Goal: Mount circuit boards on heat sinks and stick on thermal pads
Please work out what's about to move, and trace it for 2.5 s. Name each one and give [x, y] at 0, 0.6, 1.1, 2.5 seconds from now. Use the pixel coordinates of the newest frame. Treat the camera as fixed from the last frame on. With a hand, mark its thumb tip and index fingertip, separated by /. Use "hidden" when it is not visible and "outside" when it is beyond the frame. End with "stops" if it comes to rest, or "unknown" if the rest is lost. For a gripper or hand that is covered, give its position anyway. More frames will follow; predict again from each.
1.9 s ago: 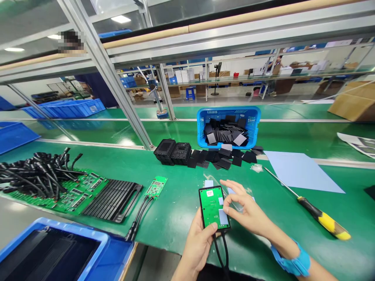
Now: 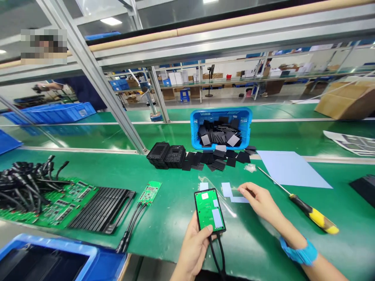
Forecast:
green circuit board in black housing with cables: [209, 211] [210, 208] [210, 207] [232, 213]
rectangular light blue thermal pad: [217, 219] [217, 214] [217, 214] [241, 224]
small light blue thermal pad: hidden [248, 200] [247, 192] [235, 216]
left hand: [214, 223]/[207, 203] [214, 218]/[207, 200] [215, 219]/[207, 202] [237, 229]/[229, 205]
right hand: [240, 189]/[238, 194] [249, 198]/[249, 204] [250, 189]/[250, 193] [238, 211]/[238, 218]

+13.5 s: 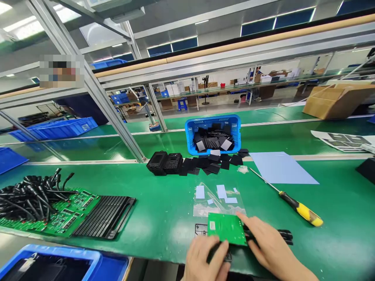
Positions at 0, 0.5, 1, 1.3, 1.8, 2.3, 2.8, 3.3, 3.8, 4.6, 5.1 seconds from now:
green circuit board with two black cables: [227, 229] [217, 233] [214, 241] [215, 238] [215, 238] [215, 240] [215, 238] [215, 238] [215, 237] [214, 236] [213, 240]
black rectangular housing: [211, 240] [216, 247] [214, 245] [214, 241] stops
left hand: [229, 264]/[227, 239] [223, 250]/[227, 220] [222, 261]/[224, 231] [225, 267]/[225, 229] [224, 267]/[224, 229] [224, 265]/[224, 231] [224, 265]/[224, 231] [226, 268]/[224, 231] [226, 259]/[224, 229] [225, 251]/[227, 238] [224, 261]/[226, 239]
right hand: [253, 234]/[238, 214] [243, 238]/[233, 238] [240, 250]/[232, 248] [242, 245]/[233, 244] [235, 234]/[237, 241] [236, 229]/[242, 241] [236, 231]/[236, 239] [237, 240]/[231, 240] [239, 246]/[230, 241] [238, 244]/[230, 243] [241, 248]/[228, 243]

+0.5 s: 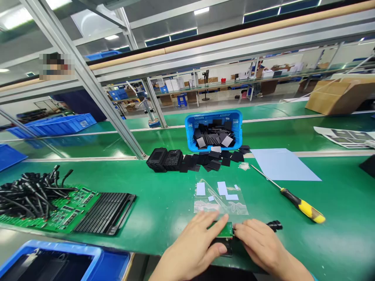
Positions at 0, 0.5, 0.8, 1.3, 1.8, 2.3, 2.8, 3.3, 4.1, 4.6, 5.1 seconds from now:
green circuit board with two black cables: [218, 230] [215, 238] [215, 235] [215, 234] [215, 236] [216, 234] [215, 235] [216, 234] [214, 233] [213, 236] [212, 236]
black rectangular housing: [217, 244] [214, 241] [215, 237] [215, 237] [215, 238] [215, 236] [215, 236] [215, 236] [214, 235] stops
left hand: [224, 248]/[227, 217] [222, 257]/[225, 228] [225, 263]/[225, 226] [225, 262]/[224, 226] [225, 261]/[224, 228] [225, 261]/[224, 228] [226, 263]/[225, 227] [227, 255]/[224, 226] [226, 248]/[227, 234] [225, 257]/[226, 236] [227, 275]/[226, 237]
right hand: [244, 235]/[234, 235] [241, 246]/[232, 244] [243, 242]/[234, 241] [235, 230]/[237, 237] [236, 226]/[243, 238] [236, 227]/[236, 236] [238, 236]/[232, 237] [239, 242]/[230, 237] [239, 240]/[230, 240] [241, 244]/[228, 239] [237, 241]/[229, 242]

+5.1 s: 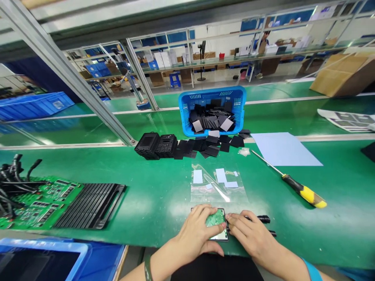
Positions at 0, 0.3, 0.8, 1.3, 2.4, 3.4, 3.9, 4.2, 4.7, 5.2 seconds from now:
yellow and black screwdriver: [291, 182] [291, 182] [291, 182] [291, 182] [241, 207] [208, 217] [242, 235] [219, 230] [251, 222] [242, 192]
left hand: [226, 260]/[224, 225] [225, 259]/[224, 226] [220, 230]/[222, 223] [220, 226]/[222, 224] [221, 233]/[226, 228] [221, 233]/[225, 224] [231, 277]/[216, 213] [216, 261]/[213, 207] [232, 257]/[222, 222] [233, 243]/[221, 222]
right hand: [237, 228]/[227, 228] [236, 230]/[224, 227] [235, 212]/[230, 218] [233, 215]/[229, 217] [222, 199]/[226, 205] [194, 210]/[193, 213] [228, 216]/[228, 219] [213, 223]/[219, 233] [239, 204]/[243, 211] [234, 185]/[236, 187]

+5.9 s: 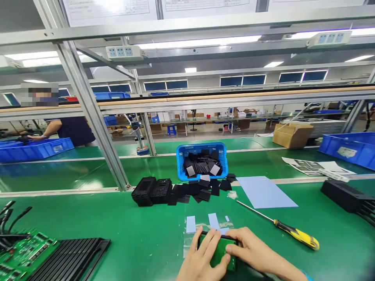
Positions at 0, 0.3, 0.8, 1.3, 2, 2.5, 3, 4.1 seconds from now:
green circuit board with two black cables: [218, 251] [229, 203] [215, 234] [214, 258] [205, 273] outside [197, 275] [189, 267]
black rectangular housing: [218, 248] [229, 203] [215, 234] [214, 258] [206, 273] outside [197, 275] [189, 268]
left hand: [225, 257]/[227, 246] [206, 245]/[213, 230] [213, 246]/[211, 232] [203, 253]/[198, 238] [181, 265]/[179, 247] [185, 278]/[185, 250] [184, 265]/[184, 261] [194, 269]/[193, 265]
right hand: [226, 246]/[225, 250] [240, 205]/[234, 207] [222, 241]/[214, 235] [222, 265]/[214, 256] outside/[204, 270] outside outside/[195, 275] [204, 236]/[205, 243]

